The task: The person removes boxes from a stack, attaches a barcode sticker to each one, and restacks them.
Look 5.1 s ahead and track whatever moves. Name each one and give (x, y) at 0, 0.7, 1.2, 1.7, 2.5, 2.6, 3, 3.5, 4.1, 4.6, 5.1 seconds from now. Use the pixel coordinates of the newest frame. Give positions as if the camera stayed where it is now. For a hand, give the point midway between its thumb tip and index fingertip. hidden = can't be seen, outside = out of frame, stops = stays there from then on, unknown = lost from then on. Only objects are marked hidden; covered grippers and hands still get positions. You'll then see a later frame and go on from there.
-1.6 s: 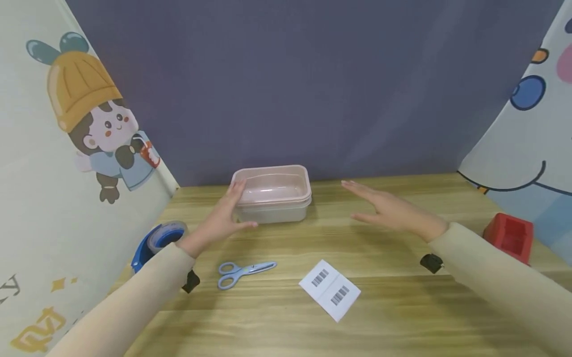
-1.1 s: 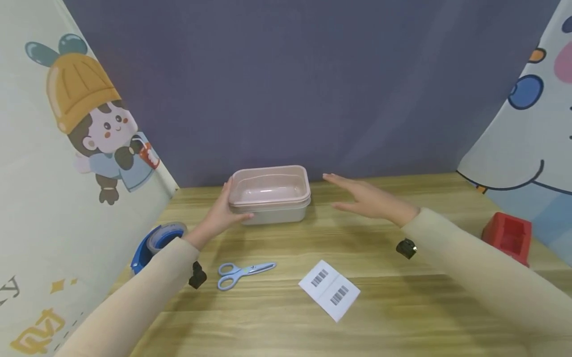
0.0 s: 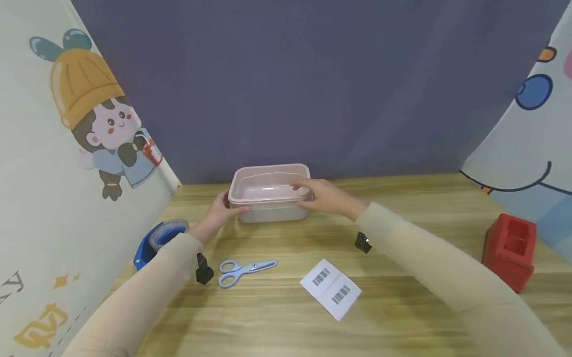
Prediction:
pink plastic box: (271, 185) (271, 185) (270, 185) (271, 185) (271, 184) (271, 184) (270, 185) (270, 183) (274, 172) (296, 170) (329, 168)
right hand: (296, 195) (289, 202) (289, 202) (290, 200) (291, 200) (291, 200) (290, 200) (289, 197) (298, 181) (323, 179) (357, 178)

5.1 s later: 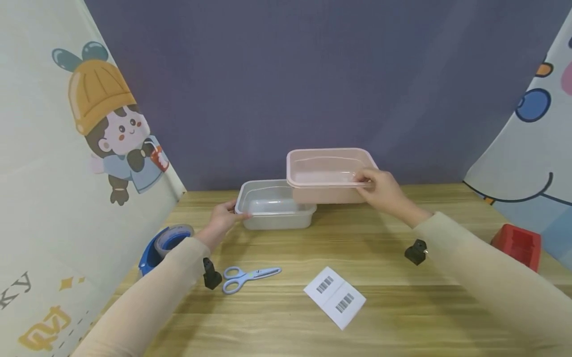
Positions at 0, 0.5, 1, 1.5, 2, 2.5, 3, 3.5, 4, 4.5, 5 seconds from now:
pink plastic box: (332, 175) (357, 179) (369, 190) (371, 200) stops
left hand: (246, 208) (246, 208) (246, 208) (246, 208) (246, 208) (247, 207) (240, 202) (253, 202) (278, 218) (304, 252) (322, 273)
right hand: (359, 185) (385, 188) (396, 197) (401, 212) (400, 214) (395, 210) (387, 202) (377, 205) (367, 219) (356, 241) (350, 261)

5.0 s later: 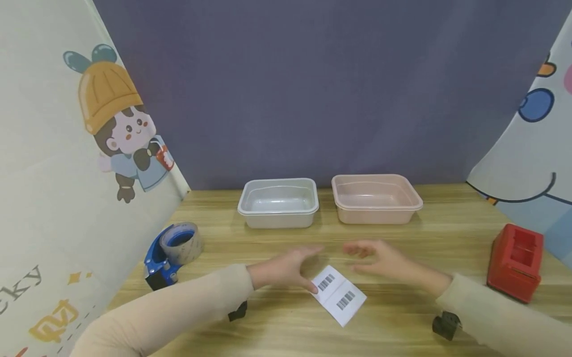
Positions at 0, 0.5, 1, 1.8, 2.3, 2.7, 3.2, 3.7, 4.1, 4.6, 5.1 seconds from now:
white barcode sticker: (345, 300) (345, 300) (346, 296) (341, 303) (344, 297) (345, 292) (344, 291) (344, 293) (343, 294) (343, 292) (340, 288)
left hand: (323, 271) (338, 282) (338, 285) (335, 280) (334, 276) (334, 273) (334, 273) (333, 273) (332, 275) (332, 274) (329, 278)
right hand: (350, 259) (351, 275) (350, 279) (347, 284) (345, 276) (343, 272) (344, 274) (343, 276) (341, 274) (343, 275) (347, 270)

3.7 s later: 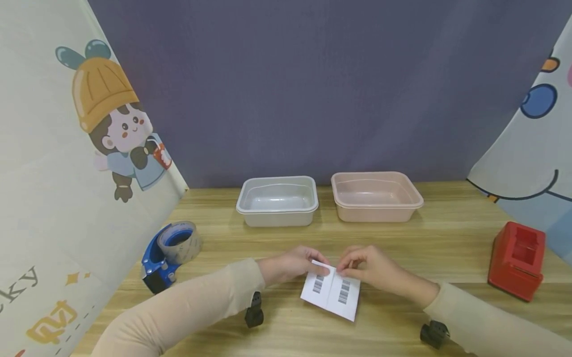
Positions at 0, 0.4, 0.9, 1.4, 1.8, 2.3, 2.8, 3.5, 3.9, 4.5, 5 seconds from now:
white barcode sticker: (344, 293) (343, 293) (344, 292) (340, 288) (342, 287) (342, 270) (337, 246) (323, 228) (315, 230) (302, 229) (287, 227)
barcode label backing sheet: (331, 290) (330, 290) (331, 290) (327, 290) (322, 294) (330, 305) stops
left hand: (333, 273) (332, 274) (332, 273) (330, 277) (331, 284) (333, 286) (337, 277) (312, 235) (302, 233) (289, 229) (276, 228)
right hand: (343, 276) (341, 274) (343, 274) (347, 269) (351, 269) (353, 252) (351, 233) (343, 222) (334, 222) (319, 226) (303, 228)

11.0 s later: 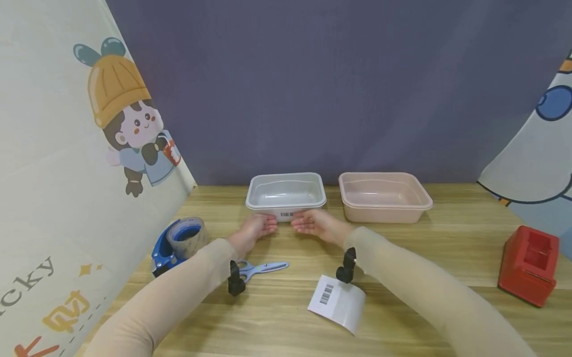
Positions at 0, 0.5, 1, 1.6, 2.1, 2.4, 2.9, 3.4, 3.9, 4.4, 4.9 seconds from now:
barcode label backing sheet: (337, 302) (337, 302) (337, 302) (337, 302) (337, 302) (337, 302) (338, 304) (338, 304) (342, 294) (333, 273) (335, 268)
left hand: (273, 222) (271, 222) (279, 231) (304, 252) (321, 276) (326, 288) (327, 296) (326, 295) (327, 283) (325, 265) (330, 258)
right hand: (301, 219) (305, 225) (310, 227) (325, 237) (334, 254) (337, 264) (340, 273) (343, 275) (345, 262) (351, 236) (343, 248)

